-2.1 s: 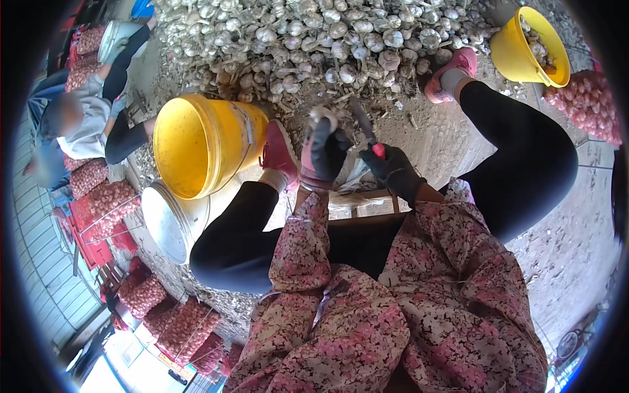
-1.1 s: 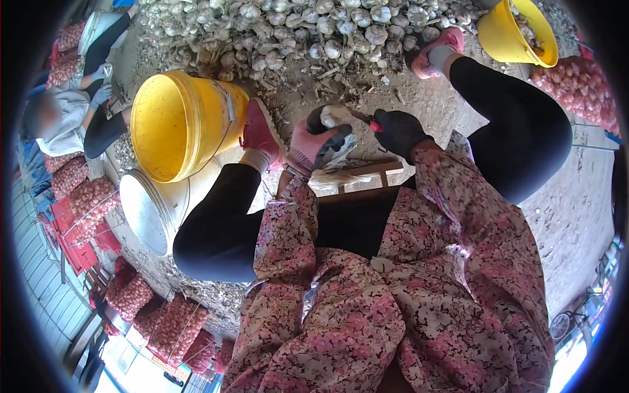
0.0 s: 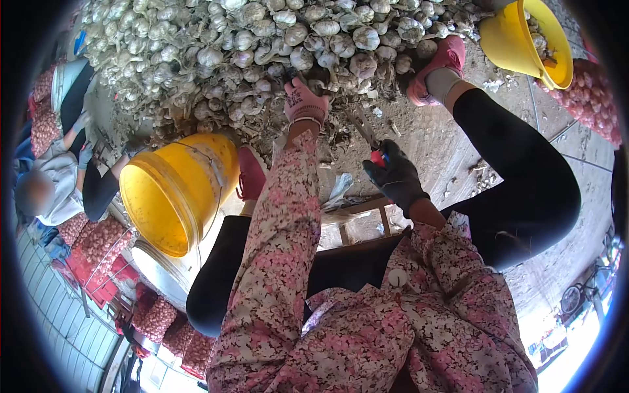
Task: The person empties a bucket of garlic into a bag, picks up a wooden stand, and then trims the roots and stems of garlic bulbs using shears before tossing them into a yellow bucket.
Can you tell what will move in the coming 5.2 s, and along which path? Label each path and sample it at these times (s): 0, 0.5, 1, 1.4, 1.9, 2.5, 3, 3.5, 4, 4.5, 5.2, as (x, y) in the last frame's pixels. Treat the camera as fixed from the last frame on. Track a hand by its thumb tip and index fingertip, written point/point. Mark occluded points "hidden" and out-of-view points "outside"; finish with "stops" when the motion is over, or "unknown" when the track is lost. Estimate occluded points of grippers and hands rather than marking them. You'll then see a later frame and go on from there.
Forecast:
red-handled shears: (372, 146) (363, 171) (344, 203) (345, 199) (330, 199) (352, 199) (360, 177) (371, 151) (348, 159) (343, 192) (359, 179)
garlic bulb: hidden (330, 150) (296, 201) (311, 196) (293, 192) (310, 203) (179, 258) hidden hidden hidden hidden
garlic bulb: hidden hidden hidden hidden hidden hidden hidden hidden (293, 139) (306, 179) (317, 186)
left hand: (326, 98)/(295, 85) (331, 166)/(318, 153) (288, 203)/(304, 190) (289, 194)/(315, 185) (318, 200)/(283, 181) (333, 211)/(308, 192) (197, 251)/(190, 225) (296, 101)/(288, 80) (306, 147)/(295, 129) (322, 191)/(303, 170) (329, 196)/(319, 182)
right hand: (368, 165)/(383, 147) (359, 193)/(371, 174) (343, 222)/(350, 205) (340, 215)/(347, 204) (343, 218)/(347, 178) (364, 212)/(364, 197) (349, 197)/(356, 198) (357, 164)/(360, 171) (357, 181)/(368, 145) (358, 214)/(362, 175) (370, 191)/(371, 183)

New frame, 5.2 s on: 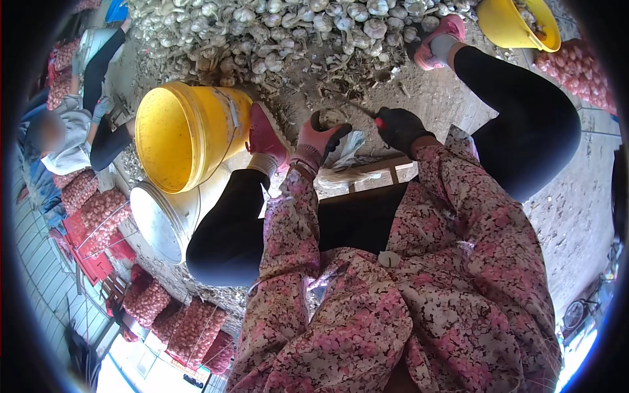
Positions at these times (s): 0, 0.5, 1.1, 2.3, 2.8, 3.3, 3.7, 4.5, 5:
red-handled shears: (371, 115) (364, 127) (364, 96) (353, 127) (370, 101) (312, 82) (327, 101) (345, 109) (339, 125)
garlic bulb: (331, 119) (316, 101) (168, 126) hidden hidden hidden hidden hidden hidden
garlic bulb: hidden hidden hidden (293, 108) (169, 133) hidden hidden hidden hidden
garlic bulb: hidden hidden hidden (297, 74) (297, 74) (299, 85) (300, 94) (306, 105) (308, 122)
left hand: (343, 127)/(333, 117) (306, 111)/(316, 101) (255, 64)/(251, 54) (273, 111)/(293, 103) (187, 145)/(205, 103) (296, 109)/(298, 111) (278, 96)/(304, 94) (320, 113)/(300, 92) (323, 126)/(305, 117)
right hand: (382, 126)/(383, 121) (357, 142)/(362, 128) (352, 106)/(357, 118) (352, 144)/(359, 122) (360, 116)/(361, 124) (320, 89)/(323, 71) (327, 114)/(335, 103) (355, 127)/(362, 98) (348, 137)/(350, 119)

